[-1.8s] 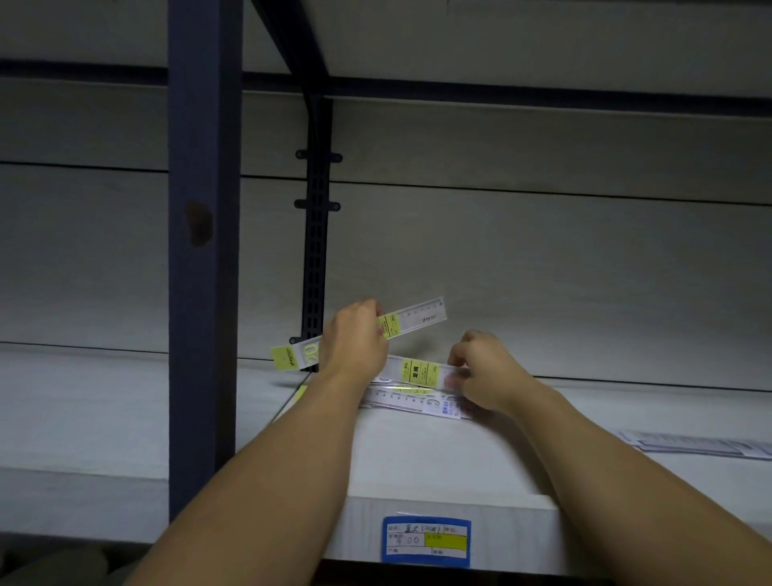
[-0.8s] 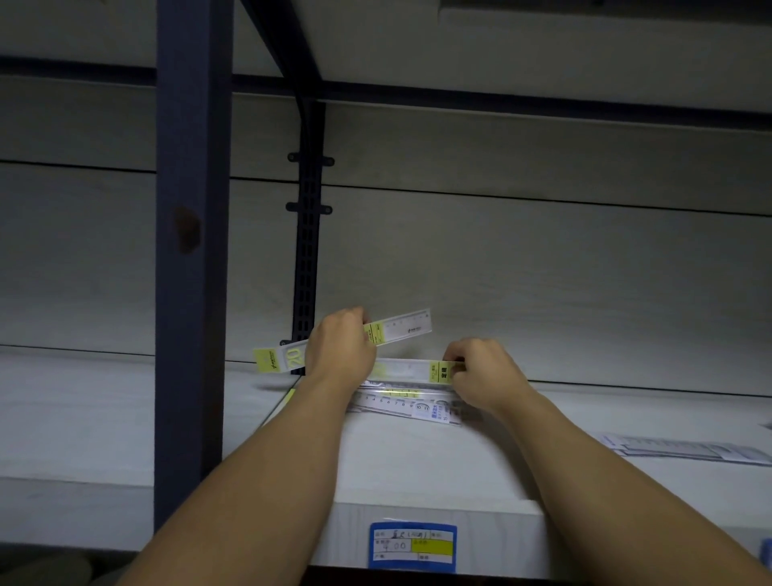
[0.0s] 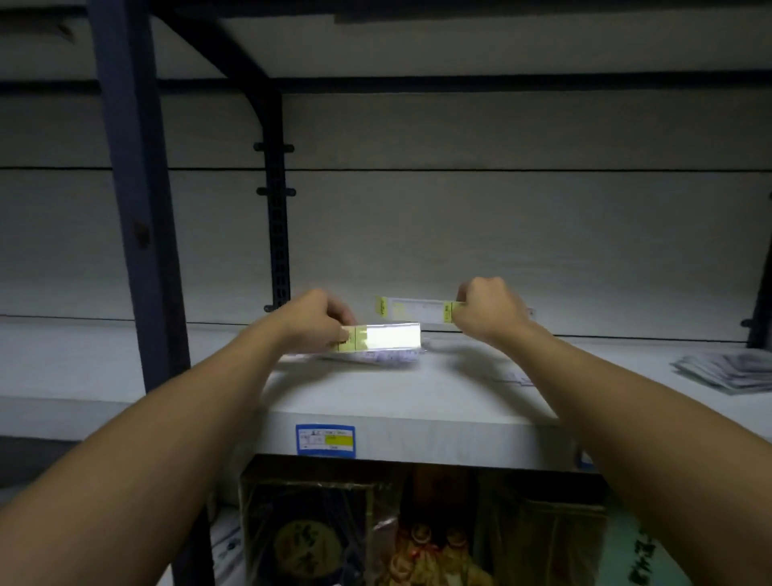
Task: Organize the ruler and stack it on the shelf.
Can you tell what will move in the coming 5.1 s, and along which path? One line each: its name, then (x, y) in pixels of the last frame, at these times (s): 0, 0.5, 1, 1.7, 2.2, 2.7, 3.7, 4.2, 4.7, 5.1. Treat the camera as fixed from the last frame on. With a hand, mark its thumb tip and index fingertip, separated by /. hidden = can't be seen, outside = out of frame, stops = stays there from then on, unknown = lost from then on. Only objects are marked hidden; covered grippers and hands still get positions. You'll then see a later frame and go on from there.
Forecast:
clear ruler with yellow label: (343, 338) (353, 393) hidden hidden hidden hidden hidden hidden hidden hidden
clear ruler with yellow label: (454, 312) (412, 329) (332, 396) (515, 380) stops
white ruler with blue print: hidden hidden hidden (364, 334) (368, 336) (318, 286) (356, 284) (461, 300) (544, 366) (550, 365)
white ruler with blue print: hidden hidden hidden hidden hidden (377, 338) (421, 320) (596, 312) (660, 303) (656, 301)
left hand: (343, 333)/(354, 334) (353, 372)/(351, 369) (314, 322)/(297, 336) (334, 318)/(342, 328) (362, 330)/(373, 327) (307, 281)/(319, 285) (353, 281)/(362, 279) (463, 302)/(473, 294) (562, 374)/(558, 364) (565, 365)/(559, 361)
right hand: (465, 310)/(463, 314) (436, 315)/(418, 321) (372, 386)/(378, 379) (427, 332)/(424, 331) (443, 310)/(435, 307) (378, 334)/(385, 329) (449, 312)/(435, 315) (618, 302)/(600, 310) (680, 297)/(663, 304) (679, 295)/(661, 302)

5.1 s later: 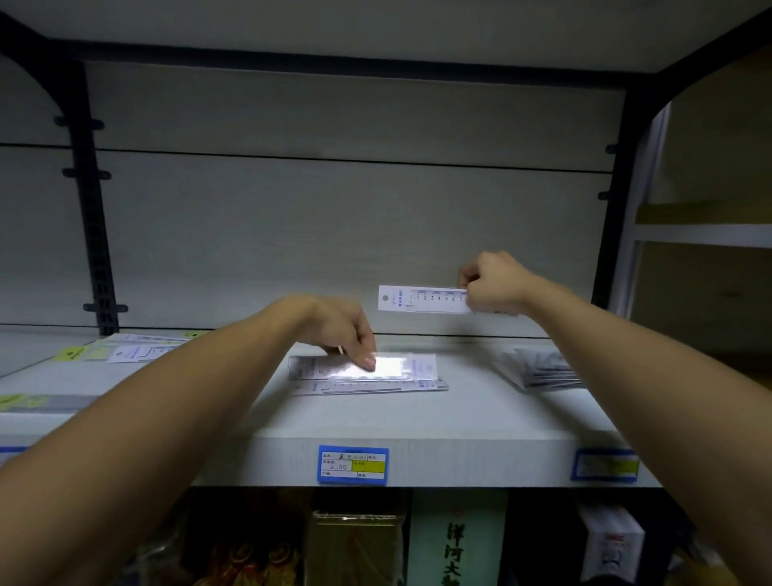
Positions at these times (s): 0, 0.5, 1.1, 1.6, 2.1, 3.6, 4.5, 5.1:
white ruler with blue print: (451, 301) (412, 350) (385, 376) stops
white ruler with blue print: hidden hidden hidden hidden hidden (113, 285) (211, 280) (352, 300)
clear ruler with yellow label: hidden hidden hidden hidden hidden (177, 344) (280, 316) (446, 311)
left hand: (371, 367)/(371, 363) (321, 340)/(340, 356) (333, 331)/(344, 336) (332, 326)/(337, 331) (232, 319)/(244, 323) (102, 282)/(109, 284) (198, 279)/(213, 279) (332, 303)/(343, 298)
right hand: (486, 295)/(471, 302) (438, 344)/(431, 342) (400, 353)/(405, 345) (390, 332)/(396, 328) (318, 322)/(321, 318) (195, 355)/(199, 336) (310, 306)/(297, 313) (479, 303)/(463, 305)

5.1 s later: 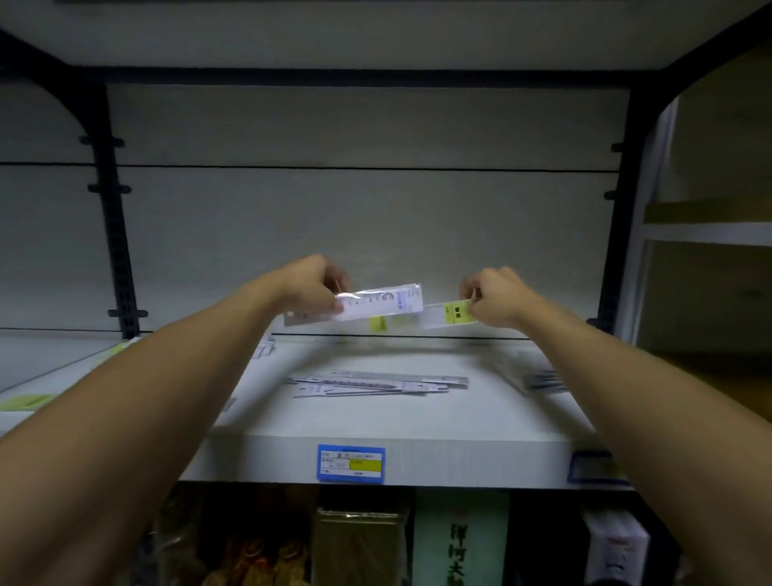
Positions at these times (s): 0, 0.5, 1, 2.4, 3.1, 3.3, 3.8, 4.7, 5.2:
white ruler with blue print: (355, 304) (392, 370) (392, 379) stops
clear ruler with yellow label: (449, 314) (474, 297) (462, 305) (77, 380) stops
clear ruler with yellow label: hidden hidden hidden (197, 346) (178, 325) (167, 305) (168, 293) (250, 295) (332, 297)
white ruler with blue print: hidden hidden hidden hidden (196, 350) (196, 350) (198, 344) (313, 311) (407, 350)
left hand: (336, 308)/(346, 303) (385, 373)/(383, 363) (344, 330)/(351, 329) (169, 340)/(180, 337) (153, 321)/(161, 326) (140, 302)/(148, 307) (146, 288)/(156, 287) (232, 289)/(240, 292) (333, 291)/(334, 294)
right hand: (481, 307)/(466, 309) (498, 291)/(492, 294) (483, 299)/(475, 305) (162, 386)/(168, 368) (258, 313)/(251, 316) (241, 335)/(241, 336) (221, 345)/(227, 338) (355, 303)/(338, 308) (443, 348)/(427, 343)

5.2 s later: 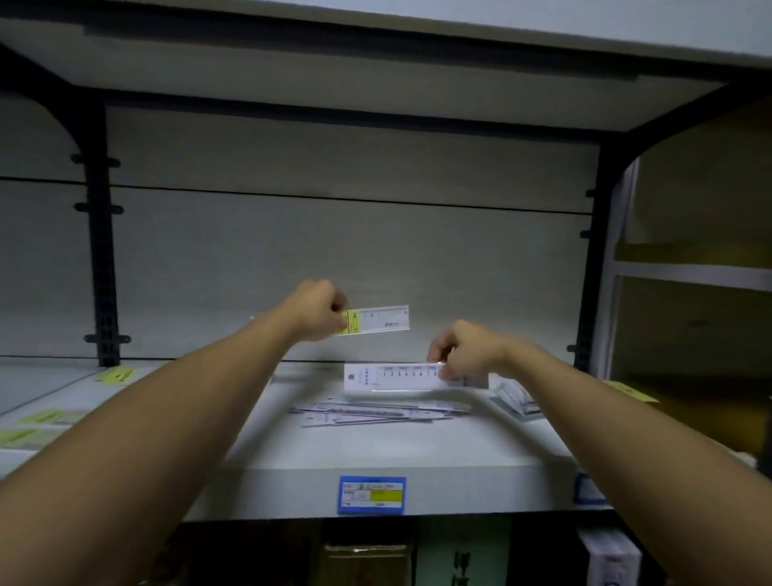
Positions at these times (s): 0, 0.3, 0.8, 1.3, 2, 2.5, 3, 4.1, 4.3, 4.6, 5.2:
clear ruler with yellow label: (333, 323) (344, 344) (355, 349) (258, 337) (65, 414) (58, 421) stops
white ruler with blue print: (416, 377) (396, 405) stops
clear ruler with yellow label: hidden hidden hidden hidden (170, 378) (179, 377) (221, 333) (272, 333) (281, 328) (327, 327) (438, 327)
white ruler with blue print: hidden hidden hidden hidden hidden hidden (174, 381) (170, 375) (170, 358) (202, 350) (354, 371)
left hand: (339, 318)/(340, 321) (344, 341)/(348, 341) (352, 345)/(356, 345) (260, 328)/(273, 338) (117, 419)/(128, 407) (124, 345)/(123, 352) (146, 333)/(163, 321) (186, 383)/(203, 358) (188, 360)/(198, 355) (220, 354)/(223, 349) (363, 371)/(363, 364)
right hand: (447, 374)/(433, 369) (419, 405)/(408, 397) (429, 363)/(423, 365) (343, 317)/(350, 334) (222, 337)/(230, 332) (206, 385)/(213, 368) (257, 329)/(253, 332) (291, 324)/(298, 323) (300, 321)/(307, 321) (346, 323)/(346, 322) (461, 327)/(451, 329)

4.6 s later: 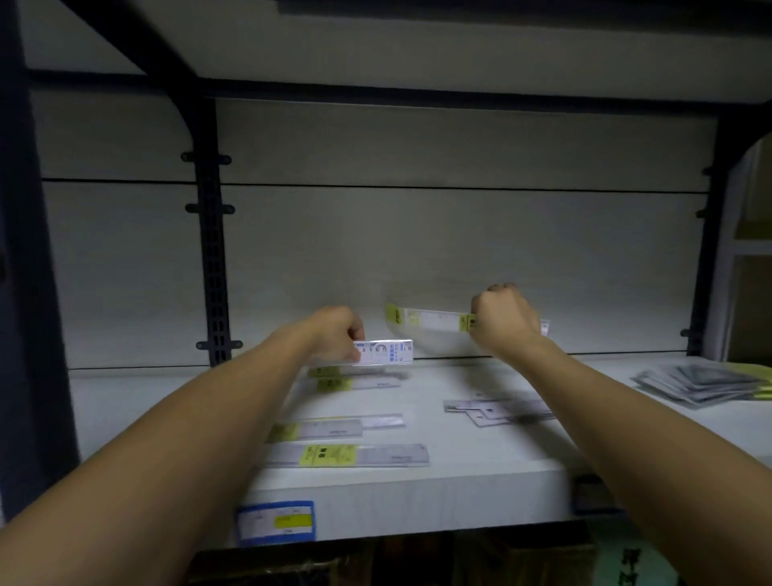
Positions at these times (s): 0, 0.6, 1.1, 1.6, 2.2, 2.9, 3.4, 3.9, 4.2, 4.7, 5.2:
clear ruler with yellow label: (468, 323) (591, 318) (617, 314) (559, 327) (336, 387) (309, 427) stops
white ruler with blue print: (350, 353) (538, 367) (581, 402) (578, 396) stops
clear ruler with yellow label: hidden hidden hidden hidden hidden (324, 372) (317, 374) (272, 324) (282, 317) (289, 327) (344, 332)
clear ruler with yellow label: hidden hidden hidden hidden hidden hidden hidden (322, 377) (322, 378) (341, 375) (411, 363)
left hand: (355, 356)/(358, 351) (523, 367)/(524, 359) (573, 400)/(555, 385) (464, 332)/(477, 335) (286, 294)/(304, 306) (309, 390)/(316, 376) (316, 378)/(318, 359) (273, 319)/(276, 316) (285, 310)/(282, 306) (291, 324)/(294, 320) (337, 325)/(353, 325)
right hand: (487, 317)/(483, 317) (611, 316)/(596, 319) (634, 314)/(624, 317) (578, 324)/(570, 328) (362, 387)/(351, 383) (382, 355)/(386, 358) (380, 345)/(380, 346) (347, 378)/(362, 368) (340, 385)/(344, 379) (361, 380)/(348, 370) (439, 359)/(424, 365)

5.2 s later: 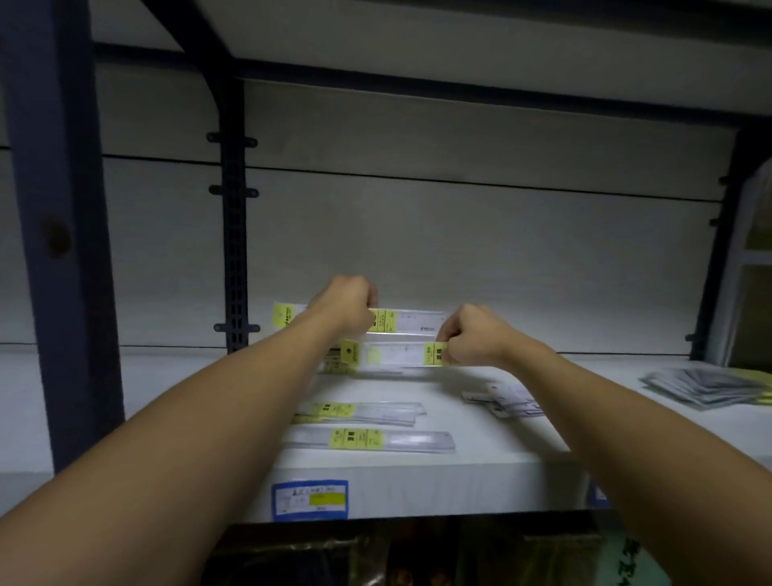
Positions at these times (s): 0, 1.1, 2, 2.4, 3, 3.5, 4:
clear ruler with yellow label: (364, 320) (330, 415) hidden hidden hidden hidden hidden
clear ruler with yellow label: (428, 354) (367, 388) (348, 413) stops
clear ruler with yellow label: (345, 370) (345, 370) (338, 365) (335, 337) (295, 328) (310, 327) (338, 365)
clear ruler with yellow label: hidden hidden hidden (336, 362) (332, 362) (351, 357) (377, 318)
left hand: (357, 313)/(373, 314) (281, 327)/(295, 331) (327, 365)/(324, 362) (319, 335)/(329, 329) (284, 314)/(299, 321) (296, 317)/(313, 323) (320, 366)/(330, 358)
right hand: (457, 350)/(441, 356) (383, 391)/(383, 380) (425, 341)/(413, 344) (415, 322)/(402, 321) (373, 361)/(373, 360) (407, 354)/(389, 353) (399, 324)/(396, 318)

